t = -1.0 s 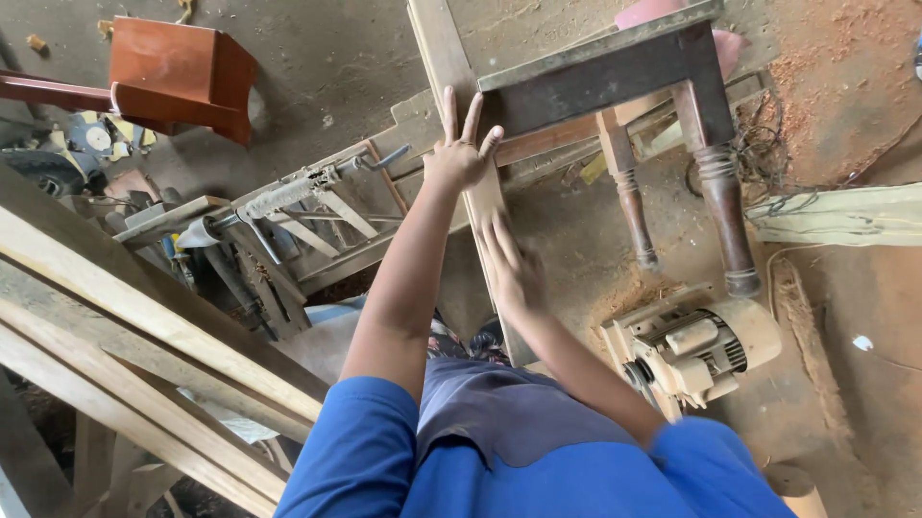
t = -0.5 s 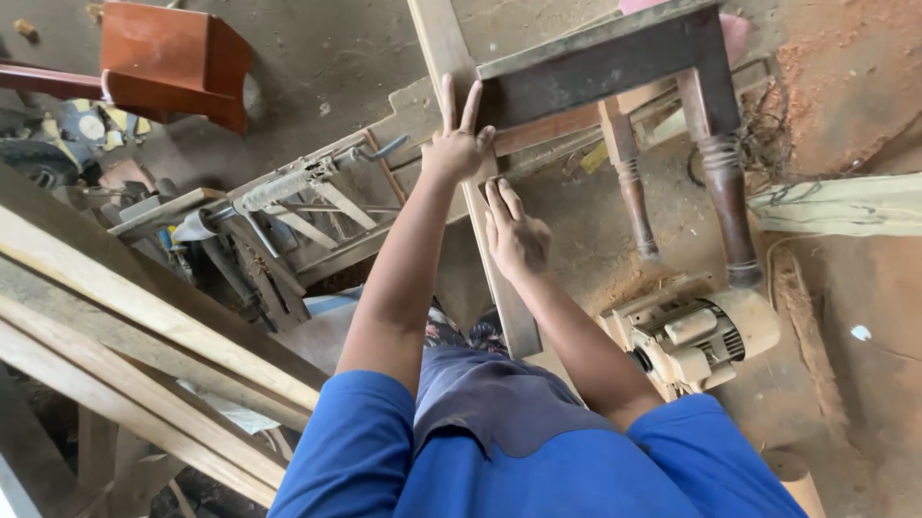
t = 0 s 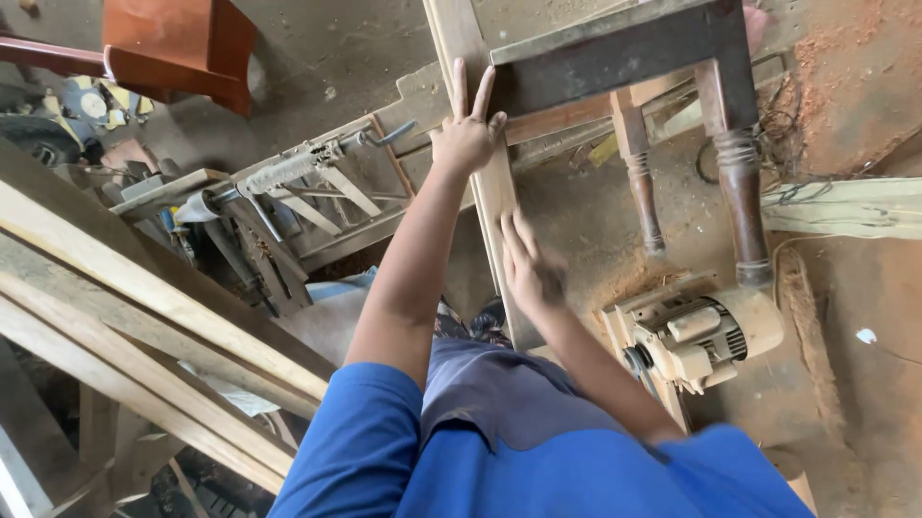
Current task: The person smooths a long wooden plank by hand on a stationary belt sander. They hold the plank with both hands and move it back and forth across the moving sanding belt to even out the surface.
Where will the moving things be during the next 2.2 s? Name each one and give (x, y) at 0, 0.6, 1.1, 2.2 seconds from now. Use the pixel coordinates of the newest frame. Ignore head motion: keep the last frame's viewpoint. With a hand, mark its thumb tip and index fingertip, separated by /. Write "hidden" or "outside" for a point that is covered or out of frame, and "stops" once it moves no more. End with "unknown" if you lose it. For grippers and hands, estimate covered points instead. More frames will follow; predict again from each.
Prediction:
long light wooden plank: (490, 165) (479, 156) (494, 153) (482, 147)
left hand: (504, 112)/(489, 65) (544, 292)/(564, 259) (452, 128)/(425, 110) (544, 315)/(518, 288)
right hand: (505, 243)/(505, 214) (569, 294)/(557, 284) (537, 266)/(535, 245) (475, 179)/(453, 159)

